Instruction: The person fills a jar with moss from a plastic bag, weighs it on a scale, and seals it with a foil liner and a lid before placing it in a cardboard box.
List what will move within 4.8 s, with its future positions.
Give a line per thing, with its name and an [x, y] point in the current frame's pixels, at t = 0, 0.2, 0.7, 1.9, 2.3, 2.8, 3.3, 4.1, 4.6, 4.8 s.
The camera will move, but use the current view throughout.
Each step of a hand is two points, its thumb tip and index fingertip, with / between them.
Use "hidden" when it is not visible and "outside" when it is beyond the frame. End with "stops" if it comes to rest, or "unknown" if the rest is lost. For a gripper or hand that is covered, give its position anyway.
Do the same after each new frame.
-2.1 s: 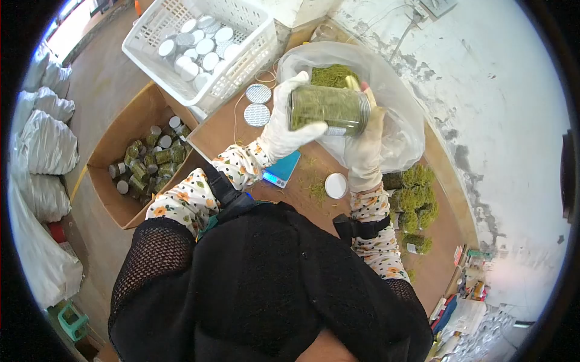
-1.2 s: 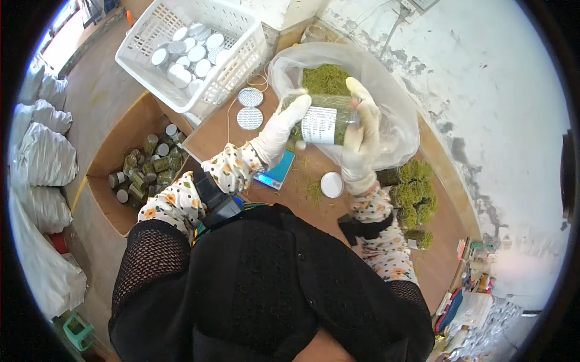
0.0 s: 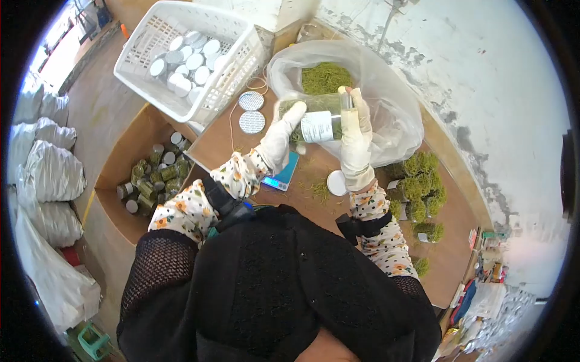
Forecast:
clear jar of moss: [315, 119] [304, 155] [326, 108] [281, 130] hidden hidden hidden hidden hidden hidden
clear jar of moss: [420, 266] [420, 266] [420, 266] [420, 266] [420, 266] [407, 260] [432, 191] [282, 150] stops
left hand: [302, 109]/[305, 101] [296, 121]/[322, 147] [316, 131]/[297, 82] [273, 147]/[274, 104] [138, 171]/[128, 147] [175, 162]/[168, 133] [175, 162]/[167, 137] [206, 179]/[201, 151] [203, 184]/[196, 157] [201, 181]/[197, 154]
right hand: [340, 111]/[346, 91] [320, 163]/[307, 147] [377, 103]/[360, 77] [318, 130]/[319, 111] [435, 230]/[446, 227] [416, 254]/[428, 259] [443, 198]/[463, 191] [298, 121]/[304, 102] [348, 123]/[352, 121] [352, 116]/[356, 113]

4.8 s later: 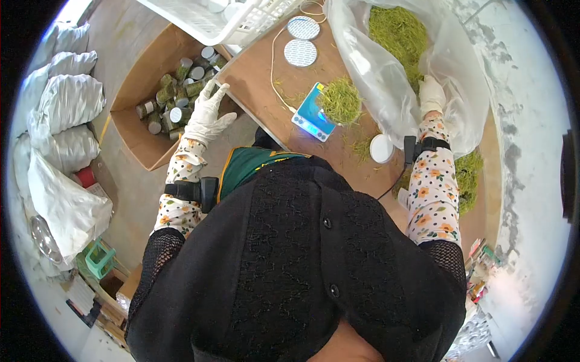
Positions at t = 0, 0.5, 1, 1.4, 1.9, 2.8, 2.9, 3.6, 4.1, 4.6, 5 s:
clear jar of moss: [337, 103] [337, 103] [337, 103] [335, 107] [350, 116] [350, 116] [350, 116] [348, 112] [345, 109] stops
handful of green moss: hidden [437, 67] [343, 96] hidden hidden hidden hidden hidden hidden hidden hidden
left hand: [229, 116]/[227, 84] [256, 114]/[257, 77] [338, 140]/[335, 68] [347, 134]/[344, 69] [349, 131]/[366, 85] [335, 75]/[335, 36] [313, 80]/[310, 40] [348, 139]/[358, 76] [349, 130]/[356, 88] [350, 135]/[358, 72] [336, 131]/[333, 55]
right hand: [420, 81]/[424, 79] [436, 73]/[434, 68] [356, 104]/[356, 97] [335, 109]/[336, 103] [376, 109]/[375, 102] [374, 156]/[389, 134] [371, 162]/[383, 142] [351, 115]/[362, 94] [364, 110]/[361, 102] [389, 105]/[395, 91] [360, 110]/[362, 92]

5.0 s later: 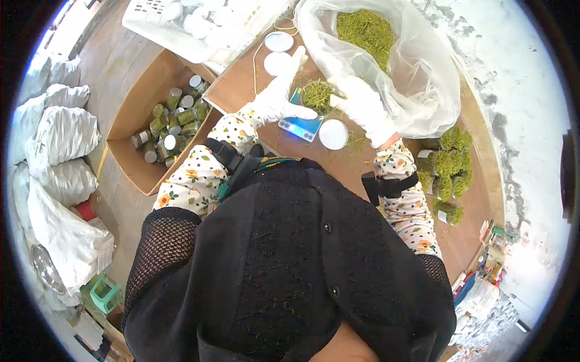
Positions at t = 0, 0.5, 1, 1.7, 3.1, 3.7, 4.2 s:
small tuft of green moss: hidden hidden [331, 84] [366, 82] [321, 92] hidden hidden
left hand: [314, 118]/[301, 53] [321, 127]/[321, 63] [323, 125]/[321, 60] [293, 104]/[270, 45] [321, 123]/[319, 70] [314, 118]/[308, 64] [294, 88]/[280, 52]
right hand: [334, 99]/[332, 82] [338, 90]/[339, 85] [348, 85]/[341, 81] [376, 83]/[371, 80] [329, 93]/[328, 90] [404, 61]/[409, 54] [333, 144]/[335, 120]

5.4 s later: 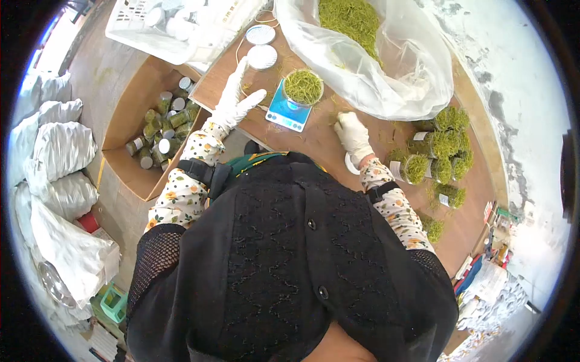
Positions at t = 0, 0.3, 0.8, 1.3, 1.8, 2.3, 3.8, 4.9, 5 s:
clear jar of moss: [302, 90] [302, 90] [302, 90] [302, 90] [302, 90] [302, 90] [302, 56] [158, 105] hidden
round lid with white liner: [352, 164] [352, 164] [352, 164] [366, 112] [339, 78] hidden hidden hidden hidden
right hand: [336, 126]/[341, 116] [346, 107]/[346, 101] [355, 139]/[357, 127] [367, 117]/[379, 90] [322, 89]/[339, 40] [297, 69]/[298, 59] [345, 46]/[334, 29] [288, 88]/[285, 70] [341, 103]/[343, 85]

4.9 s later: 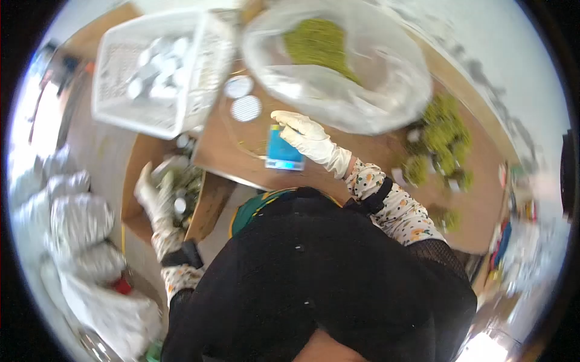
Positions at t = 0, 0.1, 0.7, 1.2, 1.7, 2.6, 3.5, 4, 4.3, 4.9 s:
clear jar of moss: [412, 170] [412, 170] [412, 170] [419, 179] [307, 139] [289, 132] stops
round lid with patterned foil liner: [246, 108] [246, 108] [246, 108] [239, 110] [232, 113] [219, 145] [210, 154] [213, 150] [215, 151] [218, 152]
handful of green moss: hidden hidden hidden hidden hidden hidden [352, 65] [335, 76] [294, 119] hidden
left hand: [169, 174]/[153, 165] [155, 179]/[137, 170] [254, 123]/[249, 94] [260, 114]/[246, 92] [245, 116]/[232, 101] [234, 145]/[217, 130] [223, 153]/[204, 140] [226, 150]/[207, 137] [229, 151]/[209, 137] [232, 153]/[212, 139]
right hand: [283, 134]/[276, 118] [333, 134]/[330, 118] [406, 182]/[422, 171] [411, 177]/[421, 172] [305, 156]/[305, 131] [362, 67]/[360, 60] [351, 62]/[351, 58] [336, 81]/[330, 73] [305, 123]/[300, 106] [290, 132]/[291, 131]

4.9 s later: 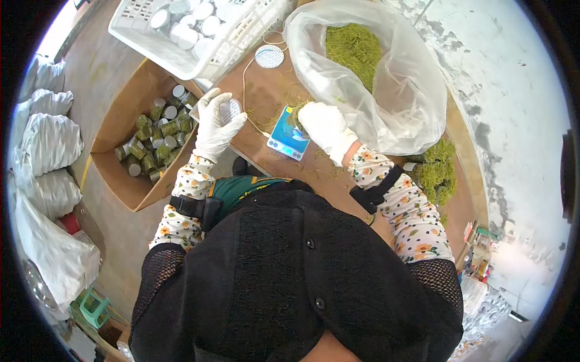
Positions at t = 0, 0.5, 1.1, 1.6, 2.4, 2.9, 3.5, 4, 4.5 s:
round lid with patterned foil liner: [229, 111] [233, 110] [223, 117] [222, 116] [224, 116] [224, 116] [221, 117] [221, 117] [241, 98]
large plastic bag of moss: [370, 75] [370, 75] [370, 75] [370, 75] [370, 75] [372, 61] [364, 41] [380, 81] [378, 89]
small tuft of green moss: hidden hidden hidden hidden [315, 112] [342, 88] hidden hidden hidden
left hand: [244, 118]/[228, 96] [250, 118]/[233, 93] [237, 122]/[221, 102] [236, 121]/[220, 101] [239, 121]/[223, 101] [239, 121]/[224, 101] [237, 123]/[221, 103] [236, 122]/[220, 103] [259, 107]/[247, 80]
right hand: [308, 120]/[309, 119] [320, 107]/[322, 108] [339, 159]/[349, 138] [322, 147]/[334, 125] [321, 116]/[324, 106] [347, 84]/[345, 84] [358, 48]/[365, 43] [378, 103]/[376, 102] [374, 88]/[375, 80]

